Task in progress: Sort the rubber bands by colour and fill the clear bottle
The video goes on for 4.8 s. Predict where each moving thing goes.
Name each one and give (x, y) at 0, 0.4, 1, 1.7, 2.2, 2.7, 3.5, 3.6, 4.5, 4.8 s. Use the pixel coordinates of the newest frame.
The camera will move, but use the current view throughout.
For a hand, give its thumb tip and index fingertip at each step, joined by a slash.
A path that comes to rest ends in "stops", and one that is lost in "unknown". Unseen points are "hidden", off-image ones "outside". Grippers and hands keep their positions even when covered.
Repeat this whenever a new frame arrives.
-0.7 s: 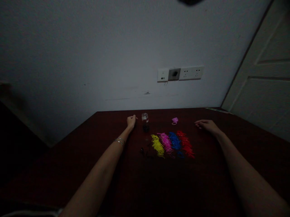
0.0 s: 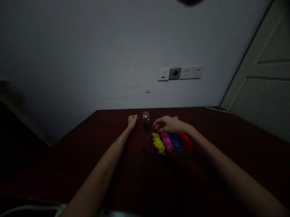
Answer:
bunch of black rubber bands: (144, 149) (144, 149) (144, 148) (146, 150) (144, 149) (145, 123) (146, 112) (146, 113) hidden hidden
right hand: (161, 130)/(154, 128) (155, 144)/(149, 144) (152, 152)/(143, 147) (152, 154)/(146, 153) (148, 149)/(144, 149) (149, 124)/(145, 124) (147, 111)/(146, 111) (147, 112)/(146, 112) (161, 114)/(161, 116) (183, 120)/(182, 121)

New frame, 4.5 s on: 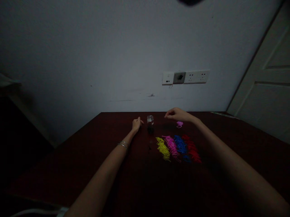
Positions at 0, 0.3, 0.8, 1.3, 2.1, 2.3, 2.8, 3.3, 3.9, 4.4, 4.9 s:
bunch of black rubber bands: (150, 148) (150, 148) (150, 148) (150, 148) (150, 149) (150, 149) (152, 132) (150, 115) hidden hidden hidden
left hand: (139, 117)/(143, 124) (139, 117)/(143, 124) (142, 122)/(140, 128) (148, 151)/(149, 146) (149, 152)/(147, 151) (147, 151)/(147, 151) (150, 133)/(150, 134) (149, 115)/(149, 115) (149, 115)/(148, 115) (150, 126)/(151, 120) (157, 125)/(156, 123)
right hand: (166, 118)/(165, 120) (189, 124)/(187, 126) (202, 128)/(201, 129) stops

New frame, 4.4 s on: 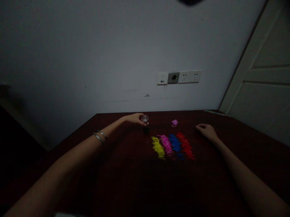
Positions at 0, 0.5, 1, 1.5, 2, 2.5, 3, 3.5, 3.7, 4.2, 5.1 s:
clear bottle: (146, 124) (151, 123) (158, 123) stops
bunch of yellow rubber bands: hidden hidden hidden hidden hidden hidden hidden (159, 149) (159, 147) (159, 140) (157, 112)
left hand: (145, 126)/(147, 120) (152, 124)/(152, 122) (160, 125)/(159, 123) (158, 128)/(158, 123) (144, 122)/(142, 124) stops
right hand: (196, 127)/(196, 129) (196, 127)/(196, 129) (196, 127)/(196, 129) (196, 127)/(196, 129) (196, 127)/(196, 129) (174, 135)/(169, 134) (163, 156)/(160, 148) (163, 149)/(161, 150) (162, 147)/(161, 148) (160, 143)/(158, 142) (160, 114)/(159, 114)

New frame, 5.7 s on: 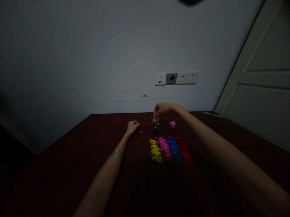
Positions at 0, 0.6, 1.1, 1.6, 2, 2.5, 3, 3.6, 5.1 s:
yellow rubber band: (141, 131) (141, 131) (141, 131) (141, 131) (143, 127) (147, 123) (147, 123) (152, 111) hidden
yellow rubber band: hidden hidden (146, 123) (146, 123) (146, 123) (147, 123) (147, 122) (153, 111) hidden
left hand: (139, 124)/(139, 125) (139, 124)/(139, 125) (141, 126)/(141, 127) (141, 133)/(141, 131) (143, 128)/(142, 128) (147, 123)/(146, 123) (146, 123)/(145, 123) (151, 111)/(151, 112) (143, 115)/(143, 119)
right hand: (157, 116)/(156, 117) (158, 115)/(157, 116) (164, 118)/(162, 119) (177, 127)/(176, 128) (185, 125)/(185, 126) (186, 126)/(185, 127) (185, 126)/(184, 127) (185, 126)/(184, 127) (179, 123)/(178, 124)

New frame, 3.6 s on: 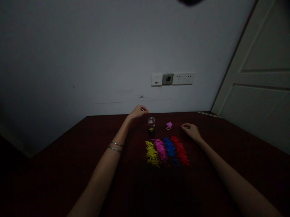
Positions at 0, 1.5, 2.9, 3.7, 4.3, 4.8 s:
bunch of yellow rubber bands: hidden hidden (149, 148) (150, 145) (152, 117) (151, 117)
left hand: (148, 113)/(148, 113) (139, 117)/(140, 120) (140, 122)/(140, 125) stops
right hand: (182, 127)/(181, 128) (176, 124)/(175, 125) (151, 151)/(150, 150) (151, 146)/(150, 146) (153, 114)/(152, 116) (152, 116)/(151, 116)

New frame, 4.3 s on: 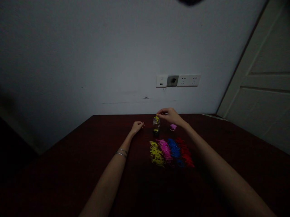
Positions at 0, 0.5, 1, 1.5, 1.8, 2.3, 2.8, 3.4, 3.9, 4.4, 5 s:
bunch of yellow rubber bands: (157, 118) (156, 117) (156, 117) (156, 129) (156, 129) (156, 129) (156, 129) (156, 129) hidden hidden hidden
bunch of yellow rubber bands: hidden hidden hidden hidden hidden hidden (156, 143) (157, 142) (159, 131) (156, 116) (156, 129)
left hand: (144, 123)/(145, 126) (144, 123)/(145, 126) (144, 123)/(145, 126) (144, 123)/(145, 127) (145, 123)/(146, 127) (150, 138)/(147, 140) (156, 142)/(159, 142) (156, 142)/(157, 142) (156, 133)/(158, 134) (153, 117)/(155, 118) (155, 119)/(157, 120)
right hand: (158, 115)/(157, 116) (156, 117)/(155, 117) (156, 118)/(155, 118) (156, 117)/(156, 118) (164, 117)/(163, 118) (188, 122)/(186, 123) (190, 128)/(190, 130) stops

